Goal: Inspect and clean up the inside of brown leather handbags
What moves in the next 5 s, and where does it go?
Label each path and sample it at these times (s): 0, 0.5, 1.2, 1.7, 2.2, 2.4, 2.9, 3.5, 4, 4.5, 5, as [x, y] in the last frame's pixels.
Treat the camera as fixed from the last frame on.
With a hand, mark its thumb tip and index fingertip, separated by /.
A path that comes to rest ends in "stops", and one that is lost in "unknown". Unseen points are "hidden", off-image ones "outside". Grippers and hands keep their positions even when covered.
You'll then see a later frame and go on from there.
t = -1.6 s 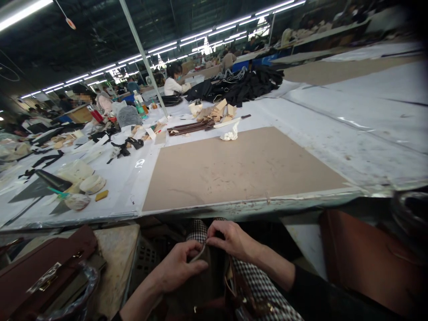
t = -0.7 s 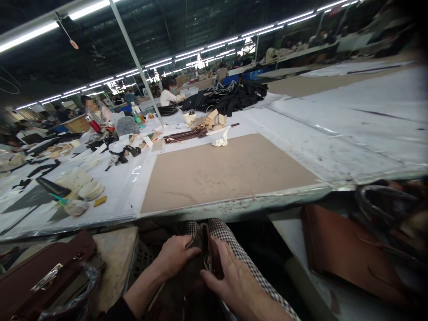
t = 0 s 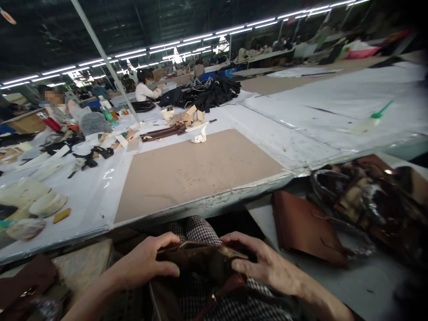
brown leather handbag with olive lining: [199, 284] [206, 263] [209, 266] [203, 262] [204, 260] [204, 265] [209, 261] stops
left hand: [177, 272]/[184, 249] [196, 243]/[196, 235] [192, 261]/[187, 262] [188, 236]/[179, 241] [194, 253]/[200, 233] [209, 257]/[211, 242] [207, 242]/[204, 245] [206, 228]/[202, 237] [209, 240]/[214, 234] [211, 236]/[212, 241] [208, 231]/[198, 230]
right hand: [234, 264]/[222, 244] [233, 246]/[232, 238] [224, 247]/[214, 241] [215, 241]/[212, 249] [214, 242]/[209, 243] [215, 248]/[210, 250] [219, 241]/[215, 225] [221, 232]/[218, 228] stops

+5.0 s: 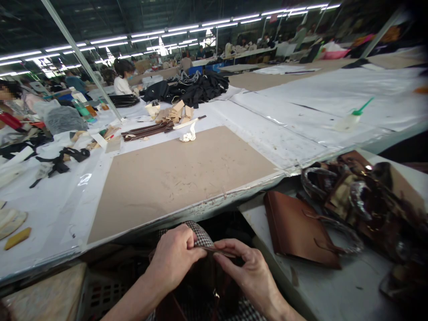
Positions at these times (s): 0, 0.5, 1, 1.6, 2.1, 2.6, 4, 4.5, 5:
brown leather handbag with olive lining: [205, 289] [193, 290] [199, 308] [207, 300] [208, 303] [211, 307] [209, 309] [179, 287] [178, 280]
left hand: [200, 249]/[188, 251] [188, 251]/[184, 249] [178, 275]/[174, 270] [190, 260]/[186, 265] [187, 259]/[184, 255] [189, 262]/[190, 267] [176, 279]/[170, 294] [174, 277]/[168, 281] [163, 285]/[162, 291]
right hand: [216, 254]/[213, 248] [202, 254]/[198, 265] [217, 273]/[224, 294] [222, 267]/[223, 282] [223, 273]/[231, 290] [198, 273]/[195, 274] [183, 272]/[201, 278] [180, 276]/[182, 283] [194, 268]/[181, 252]

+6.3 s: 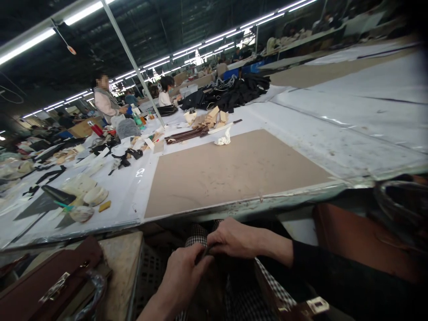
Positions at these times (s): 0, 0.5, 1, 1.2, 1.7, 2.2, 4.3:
brown leather handbag with olive lining: [234, 290] [224, 298] [213, 306] outside [224, 320] outside [253, 292]
left hand: [210, 258]/[212, 260] [204, 269]/[208, 262] [199, 287]/[201, 301] [194, 307]/[197, 309] [187, 303]/[190, 310] [182, 307]/[189, 307] [195, 276]/[200, 276]

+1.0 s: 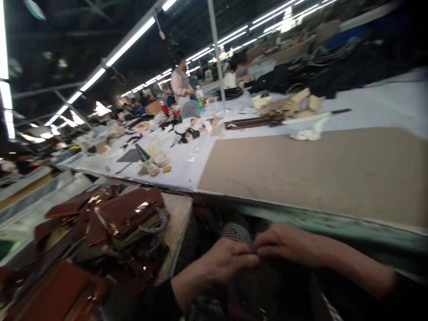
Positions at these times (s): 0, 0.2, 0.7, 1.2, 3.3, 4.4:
brown leather handbag with olive lining: [274, 290] [289, 312] [285, 308] [280, 313] [357, 309] [345, 299]
left hand: [260, 265]/[257, 278] [252, 278]/[253, 281] [242, 271]/[243, 278] [238, 270]/[242, 275] [265, 253]/[273, 256] [274, 259]/[275, 266]

